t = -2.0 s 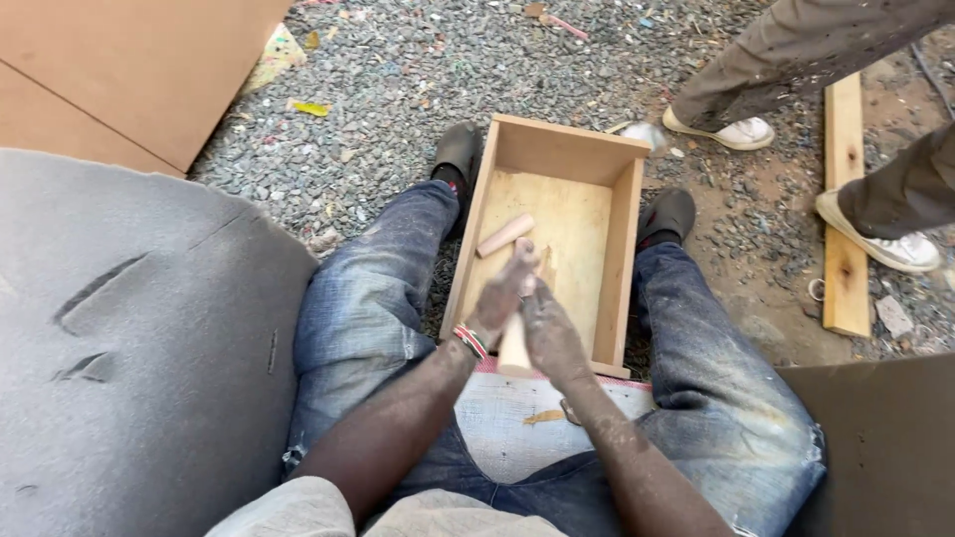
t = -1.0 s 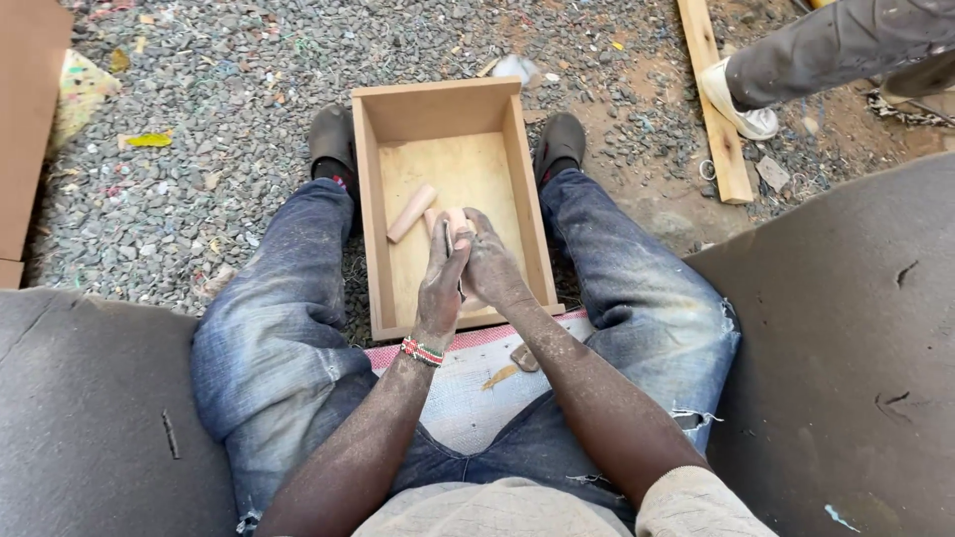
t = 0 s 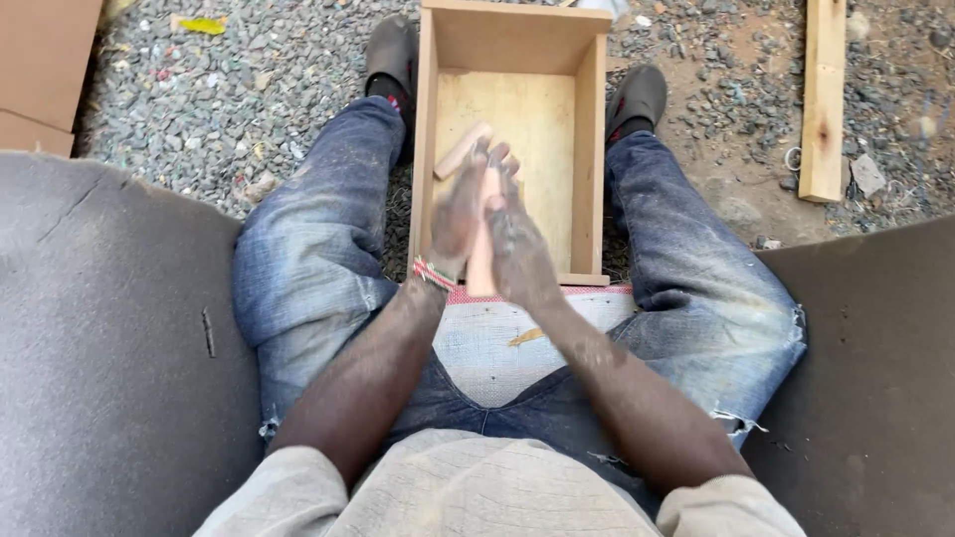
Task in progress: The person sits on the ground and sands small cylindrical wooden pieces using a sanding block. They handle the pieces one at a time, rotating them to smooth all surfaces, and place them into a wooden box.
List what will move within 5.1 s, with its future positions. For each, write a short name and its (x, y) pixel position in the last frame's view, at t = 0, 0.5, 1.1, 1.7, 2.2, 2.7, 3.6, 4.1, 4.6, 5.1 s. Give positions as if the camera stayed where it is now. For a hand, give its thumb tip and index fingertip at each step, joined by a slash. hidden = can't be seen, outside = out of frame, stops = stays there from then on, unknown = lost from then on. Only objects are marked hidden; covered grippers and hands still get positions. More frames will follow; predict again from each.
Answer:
tapered wooden cylinder: (485, 236) (518, 186) (509, 196) (494, 207) (533, 177) (510, 200) (510, 202) (515, 197) (486, 232) (504, 201)
folded gray sandpaper: hidden hidden hidden (488, 173) (516, 191) (499, 178) hidden hidden hidden hidden
left hand: (486, 160)/(484, 136) (509, 185)/(503, 154) (503, 208)/(505, 181) (499, 182)/(493, 154) (520, 213)/(513, 180) (505, 202)/(510, 174) (510, 198)/(504, 176) (498, 182)/(511, 178) (497, 174)/(496, 153) (492, 180)/(505, 177)
right hand: (496, 202)/(494, 165) (521, 183)/(518, 164) (525, 167)/(525, 151) (507, 188)/(507, 166) (535, 179)/(535, 166) (507, 191)/(508, 188) (530, 203)/(536, 181) (512, 192)/(507, 198) (499, 223)/(494, 202) (523, 190)/(515, 174)

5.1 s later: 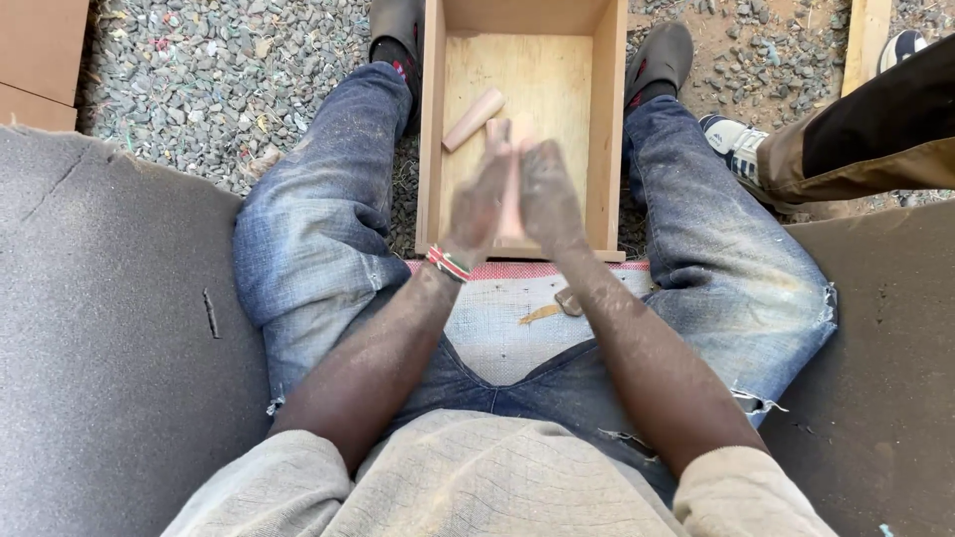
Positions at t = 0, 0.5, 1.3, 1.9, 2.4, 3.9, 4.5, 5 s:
tapered wooden cylinder: (515, 182) (532, 147) (556, 147) (559, 152) (523, 175) (587, 162) (598, 153) (581, 210)
folded gray sandpaper: hidden (513, 183) (496, 169) (495, 165) (495, 152) (516, 208) (548, 243) (515, 240)
left hand: (503, 160)/(516, 158) (498, 149)/(517, 132) (484, 117)/(504, 106) (483, 118)/(508, 103) (532, 146)/(522, 101) (486, 133)/(523, 115) (526, 164)/(550, 164) (513, 159)/(550, 132)
right hand: (534, 170)/(527, 155) (519, 146)/(535, 133) (551, 145)/(552, 144) (585, 110)/(537, 147) (555, 126)/(529, 134) (560, 146)/(563, 149) (564, 161)/(582, 145) (547, 217)/(560, 205)

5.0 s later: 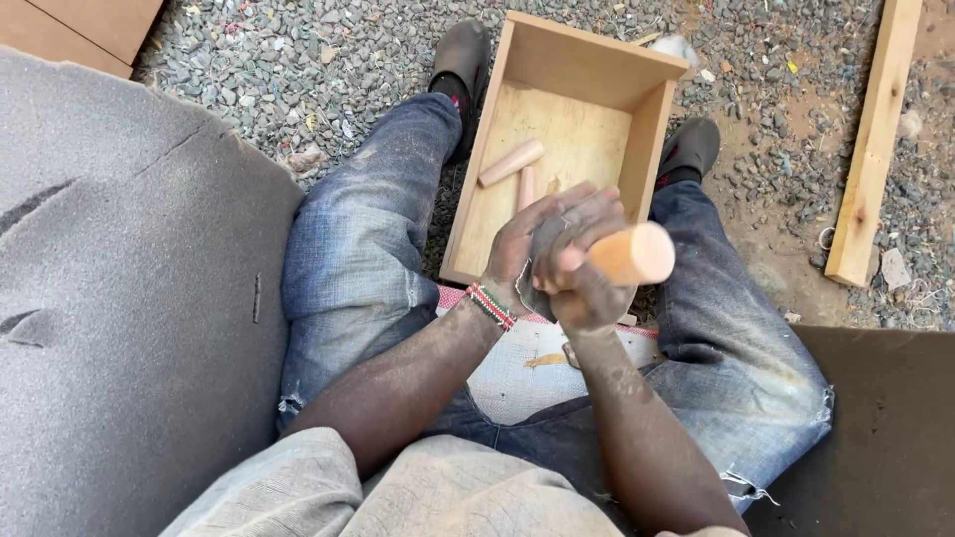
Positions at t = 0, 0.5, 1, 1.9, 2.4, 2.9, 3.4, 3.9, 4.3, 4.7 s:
tapered wooden cylinder: (615, 258) (652, 216) (608, 259) (581, 255) (578, 231) (637, 219) (638, 242) (657, 235) (676, 227) (660, 231)
folded gray sandpaper: (536, 272) (569, 291) (530, 285) (535, 268) (534, 223) (572, 281) (564, 264) (570, 288) (604, 306) (588, 296)
left hand: (553, 195)/(590, 178) (567, 212)/(592, 210) (556, 198)/(590, 174) (498, 178)/(533, 186) (491, 157)/(517, 164) (603, 204)/(614, 172) (564, 188)/(608, 189) (565, 215)/(591, 217) (601, 240)/(615, 241) (602, 217)/(608, 227)
right hand: (580, 258)/(595, 249) (620, 211)/(628, 206) (571, 251)/(587, 255) (524, 243)/(550, 243) (559, 235)/(567, 219) (625, 187)/(633, 185) (609, 230)/(629, 226) (654, 212)/(642, 233) (680, 211)/(671, 219) (655, 225)/(650, 228)

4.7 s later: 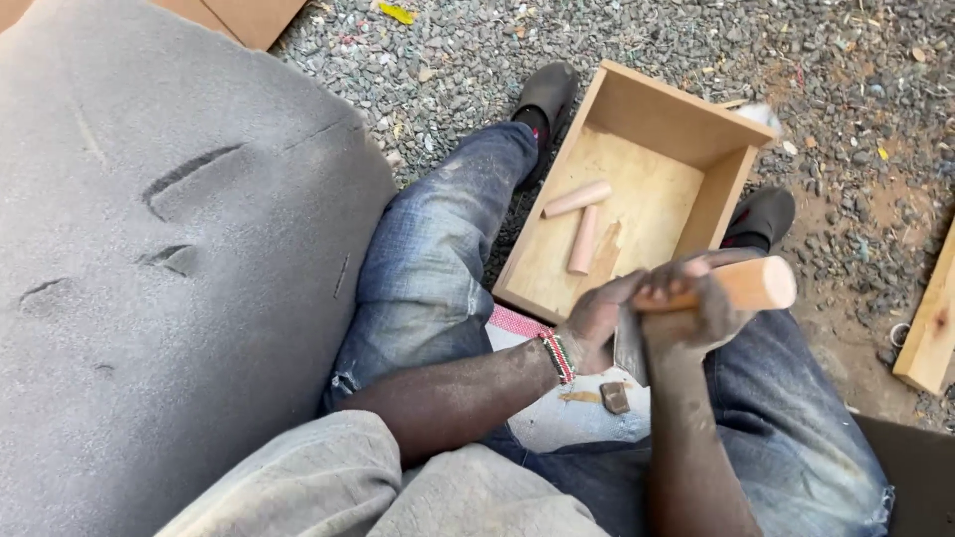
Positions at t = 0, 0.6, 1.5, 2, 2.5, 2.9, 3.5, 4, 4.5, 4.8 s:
tapered wooden cylinder: (716, 289) (728, 273) (692, 287) (723, 272) (680, 307) (680, 298) (673, 293) (698, 260) (663, 272) (645, 294)
folded gray sandpaper: (630, 339) (631, 327) (612, 324) (630, 334) (597, 331) (605, 326) (592, 299) (603, 305) (580, 293) (579, 305)
left hand: (660, 265)/(662, 277) (637, 251)/(654, 260) (632, 255)/(635, 293) (637, 261)/(653, 272) (631, 277)/(649, 270) (625, 256)/(657, 263) (620, 236)/(658, 231) (618, 234)/(645, 239) (612, 221)/(644, 222) (611, 233)/(643, 234)
right hand: (713, 283)/(707, 285) (714, 260)/(726, 252) (704, 271)/(704, 271) (720, 257)/(735, 249) (679, 275)/(683, 273) (630, 269)/(642, 270) (664, 294)/(662, 279) (700, 248)/(715, 238) (665, 259)/(655, 247) (672, 286)/(676, 248)

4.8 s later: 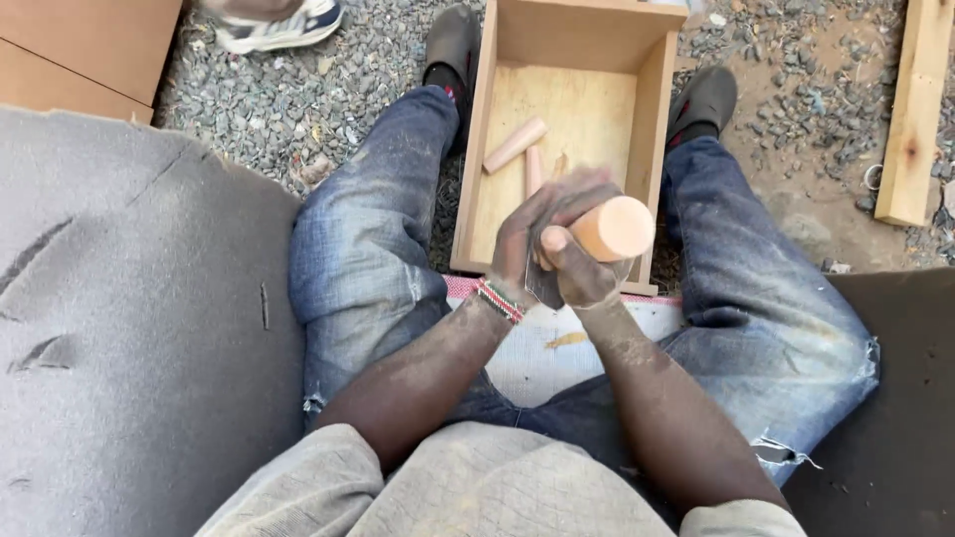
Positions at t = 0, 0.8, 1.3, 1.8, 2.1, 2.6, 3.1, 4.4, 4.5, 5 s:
tapered wooden cylinder: (600, 236) (654, 208) (654, 183) (643, 193) (639, 196) (643, 194) (637, 189) (604, 232) (623, 202) (607, 259)
folded gray sandpaper: (542, 265) (553, 240) (547, 262) (564, 277) (556, 277) (552, 273) (551, 271) (512, 248) (534, 258) (523, 271)
left hand: (550, 183)/(583, 173) (551, 164)/(585, 147) (611, 222)/(589, 209) (628, 238)/(590, 241) (609, 221)/(596, 240) (603, 217)/(600, 228) (607, 227)/(595, 227) (539, 181)/(574, 139) (539, 190)/(575, 157) (547, 212)/(587, 167)
right hand: (623, 219)/(617, 179) (681, 184)/(643, 183) (732, 164)/(661, 161) (675, 172)/(672, 147) (688, 170)/(667, 149) (707, 163)/(623, 185) (701, 161)/(638, 169) (578, 233)/(566, 223) (580, 213)/(576, 191) (564, 247)/(593, 214)

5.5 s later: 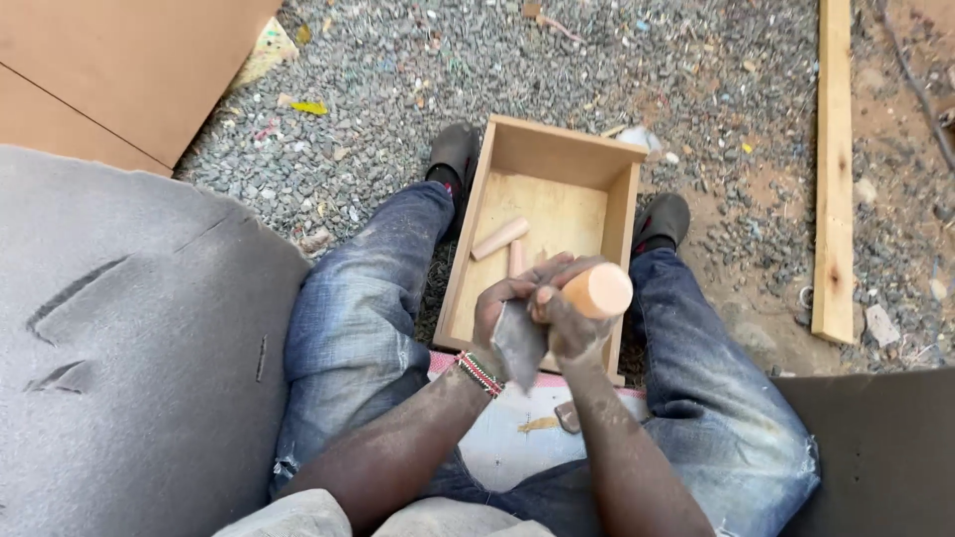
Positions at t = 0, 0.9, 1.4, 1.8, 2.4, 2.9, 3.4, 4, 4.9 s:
tapered wooden cylinder: (585, 297) (575, 310) (519, 316) (549, 275) (599, 293) (576, 290) (596, 286) (561, 311) (578, 304)
folded gray sandpaper: (518, 343) (506, 327) (480, 297) (518, 284) (541, 328) (521, 306) (544, 346) (518, 324) (536, 335)
left hand: (526, 281)/(562, 249) (511, 280)/(530, 252) (480, 244)/(491, 223) (498, 245)/(534, 233) (545, 269)/(568, 260) (494, 244)/(552, 252) (542, 280)/(568, 277) (516, 268)/(554, 274) (567, 306)/(569, 280)
right hand: (532, 291)/(552, 290) (528, 300)/(548, 306) (487, 293)/(504, 284) (512, 280)/(541, 248) (592, 273)/(613, 244) (558, 275)/(572, 261) (582, 275)/(589, 270) (567, 299)/(560, 290) (539, 298)/(550, 295)

